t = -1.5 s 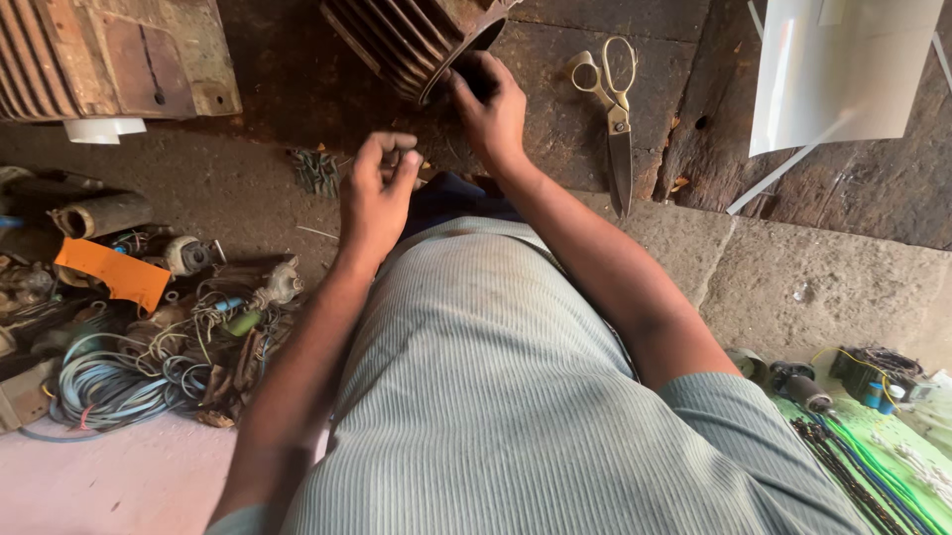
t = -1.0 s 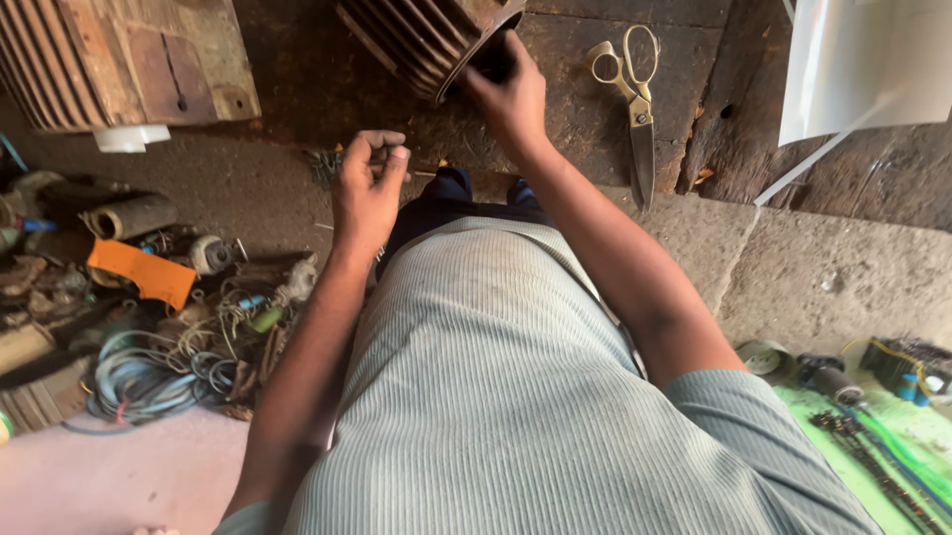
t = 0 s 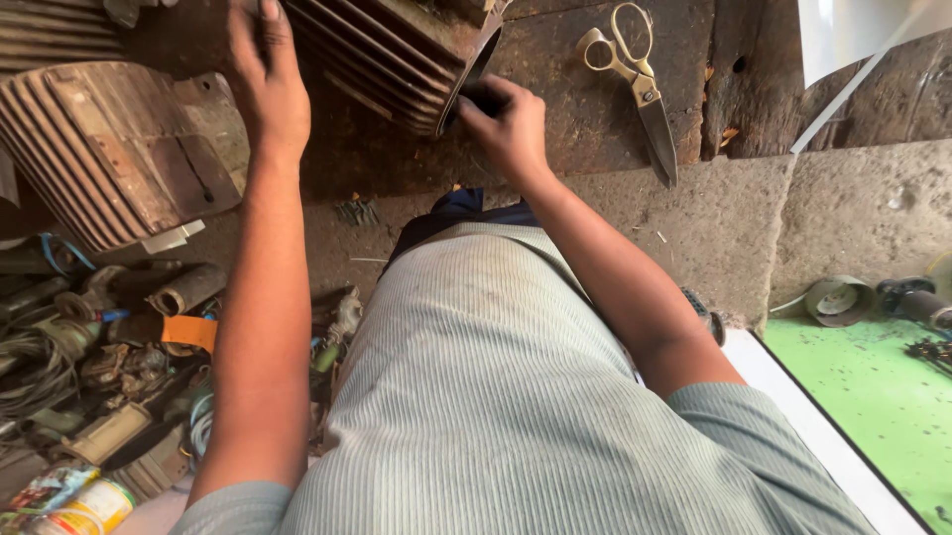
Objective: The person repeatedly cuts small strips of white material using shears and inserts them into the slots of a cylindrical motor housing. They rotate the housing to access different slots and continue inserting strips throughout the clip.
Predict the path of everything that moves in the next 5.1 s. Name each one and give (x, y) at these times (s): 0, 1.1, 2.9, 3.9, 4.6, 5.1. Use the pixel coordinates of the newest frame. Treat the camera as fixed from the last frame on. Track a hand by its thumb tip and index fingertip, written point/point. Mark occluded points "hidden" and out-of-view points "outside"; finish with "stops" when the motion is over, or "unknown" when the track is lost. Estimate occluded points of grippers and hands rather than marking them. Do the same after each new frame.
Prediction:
small folded white strip: hidden hidden hidden (547, 189) (526, 269) (550, 260)
left hand: (271, 21)/(281, 18) (265, 5)/outside (284, 44)/(263, 20) (539, 188)/(537, 176) (521, 240)/(520, 227) (544, 249)/(539, 231)
right hand: (459, 102)/(461, 88) (465, 93)/(469, 52) unknown

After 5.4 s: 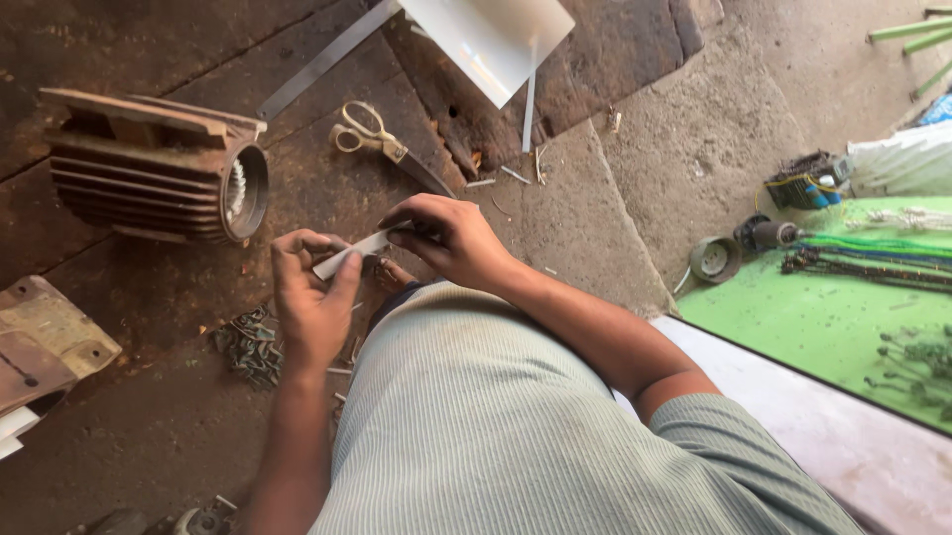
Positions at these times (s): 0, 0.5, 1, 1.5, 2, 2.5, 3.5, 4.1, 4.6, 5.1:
brass-handled shears: (393, 149) (393, 149) (393, 149) (393, 149) (384, 132) (382, 156) (392, 159) (388, 166) (415, 155) (383, 137)
small folded white strip: (354, 253) (407, 246) (418, 265) (408, 245) (321, 178) (331, 174) (348, 193) (334, 174) (334, 173) (331, 202)
left hand: (369, 258)/(339, 235) (402, 250)/(395, 238) (406, 249)/(398, 238) (389, 228)/(382, 223) (362, 191)/(357, 173) (375, 202)/(369, 179) (334, 181)/(324, 177) (370, 203)/(369, 181) (378, 194)/(372, 173) (318, 193)/(312, 183)
right hand: (395, 245)/(387, 220) (429, 262)/(419, 242) (420, 245)/(416, 226) (414, 221)/(411, 209) (383, 143)/(383, 123) (387, 169)/(380, 156) (356, 169)/(356, 163) (393, 167)/(392, 155) (390, 150)/(384, 141) (340, 201)/(324, 166)

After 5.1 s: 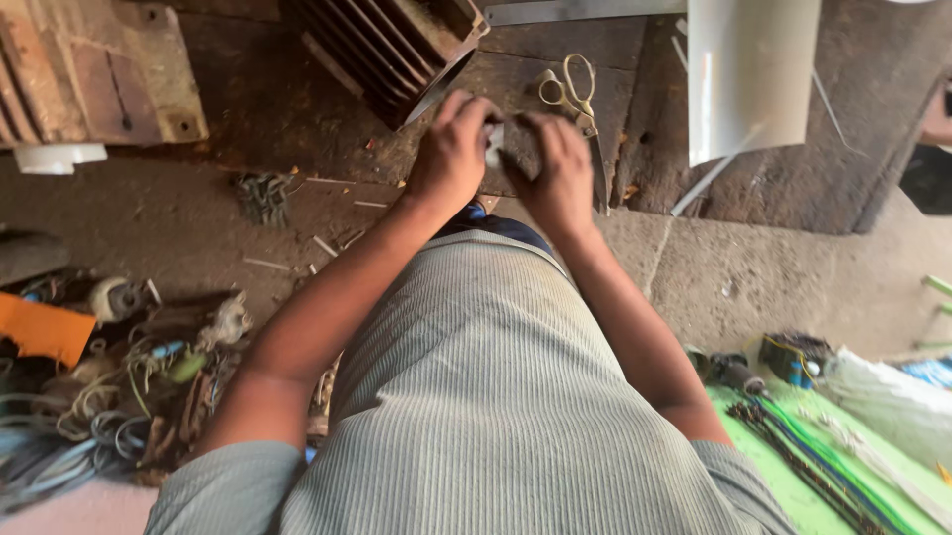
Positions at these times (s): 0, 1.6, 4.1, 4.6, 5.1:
rusty finned motor housing: (390, 52) (390, 52) hidden outside outside
brass-handled shears: (585, 122) (585, 122) (585, 122) (585, 122) (575, 95)
small folded white strip: (492, 143) (418, 113) hidden hidden hidden
left hand: (487, 126)/(490, 114) (327, 111)/(322, 109) unknown
right hand: (510, 154)/(527, 117) (422, 124)/(429, 106) (501, 43)/(479, 72) (474, 149)/(480, 138) (569, 128)/(586, 89)

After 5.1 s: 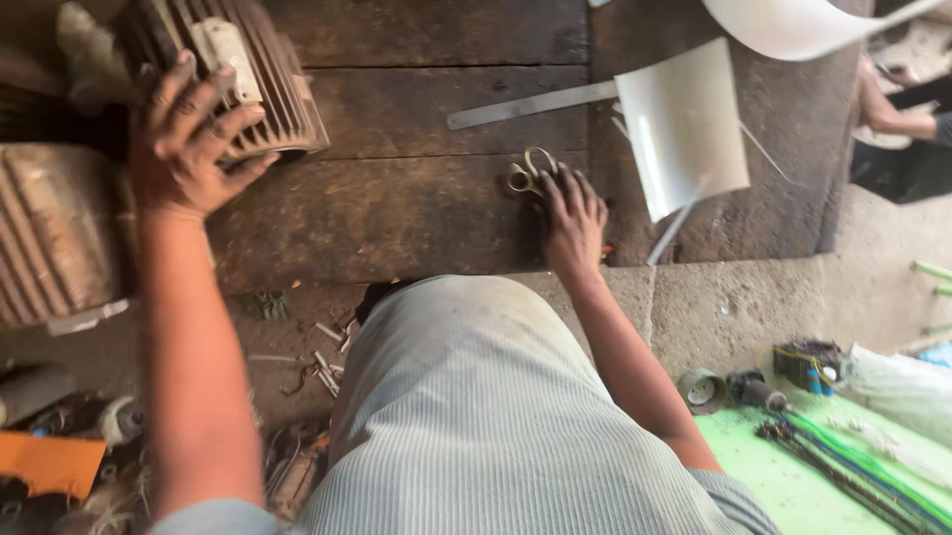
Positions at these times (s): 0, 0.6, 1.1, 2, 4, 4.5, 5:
rusty finned motor housing: (226, 77) (229, 71) (189, 33) (181, 94) stops
brass-handled shears: (538, 178) (537, 173) (532, 179) (608, 200) stops
finned motor housing with orange mark: hidden hidden hidden outside outside (748, 43) (522, 42)
large curled white sheet: (796, 25) (796, 25) (796, 25) outside hidden hidden hidden
left hand: (276, 143)/(255, 108) (246, 87)/(231, 61) (236, 81)/(220, 48) (569, 165)/(572, 135) outside (725, 66)/(678, 72) (467, 41)/(415, 46)
right hand: (539, 204)/(547, 170) (545, 200)/(549, 169) (546, 202)/(546, 171) outside outside (807, 32)/(798, 36) (574, 1)/outside

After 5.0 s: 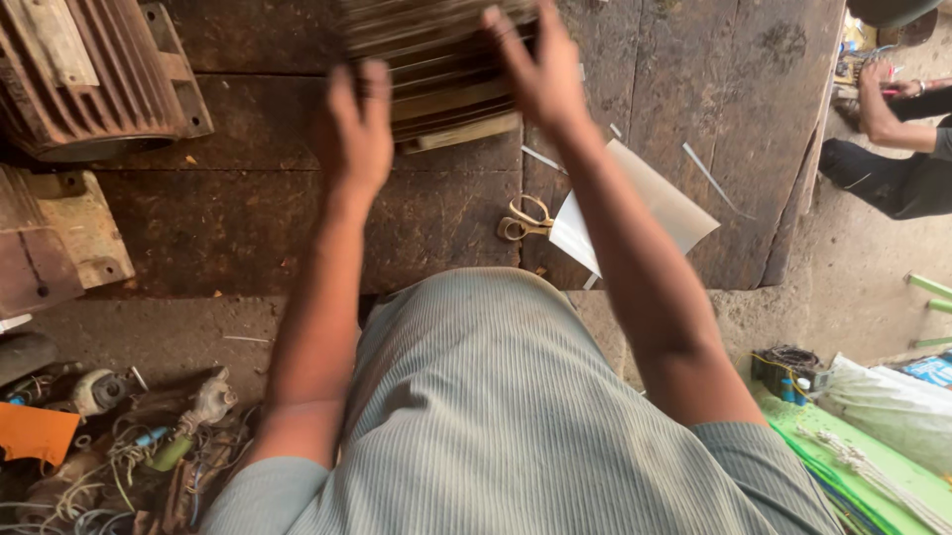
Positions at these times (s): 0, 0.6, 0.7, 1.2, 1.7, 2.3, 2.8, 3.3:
finned motor housing with orange mark: (439, 62) (303, 150) (302, 156) (298, 168) (295, 180) (300, 188) (295, 186) (289, 183)
left hand: (374, 62)/(334, 58) (190, 118)/(216, 135) (184, 120)/(190, 87) unknown
right hand: (490, 22)/outside (434, 244)/(437, 225) (417, 247)/(422, 224) (320, 295)/(327, 238) (377, 232)/(372, 201) (363, 223)/(349, 192) (380, 238)/(365, 211) (456, 273)/(460, 247)

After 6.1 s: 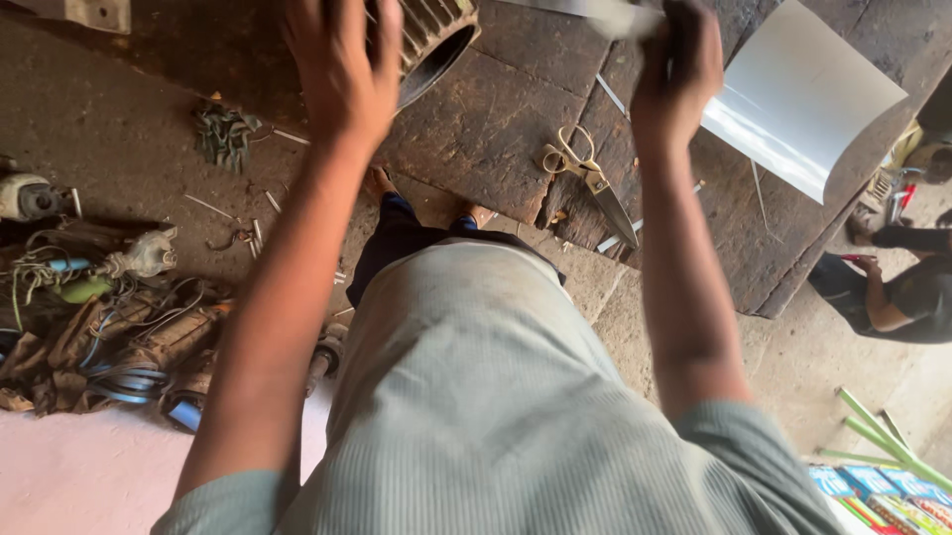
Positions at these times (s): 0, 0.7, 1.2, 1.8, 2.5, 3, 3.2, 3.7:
brass-handled shears: (593, 180) (593, 180) (575, 168) (564, 166) (626, 204) (535, 229) (517, 237) (481, 232)
long white strip: (610, 15) (546, 169) (505, 183) (476, 189) (445, 191) (424, 161) (428, 161) (458, 162)
right hand: (664, 24)/outside (604, 200)/(605, 192) (584, 188)/(599, 158) (555, 177)/(571, 156) (612, 186)/(618, 182) (534, 264)/(551, 240) (531, 273)/(528, 255) (471, 305)/(485, 284)

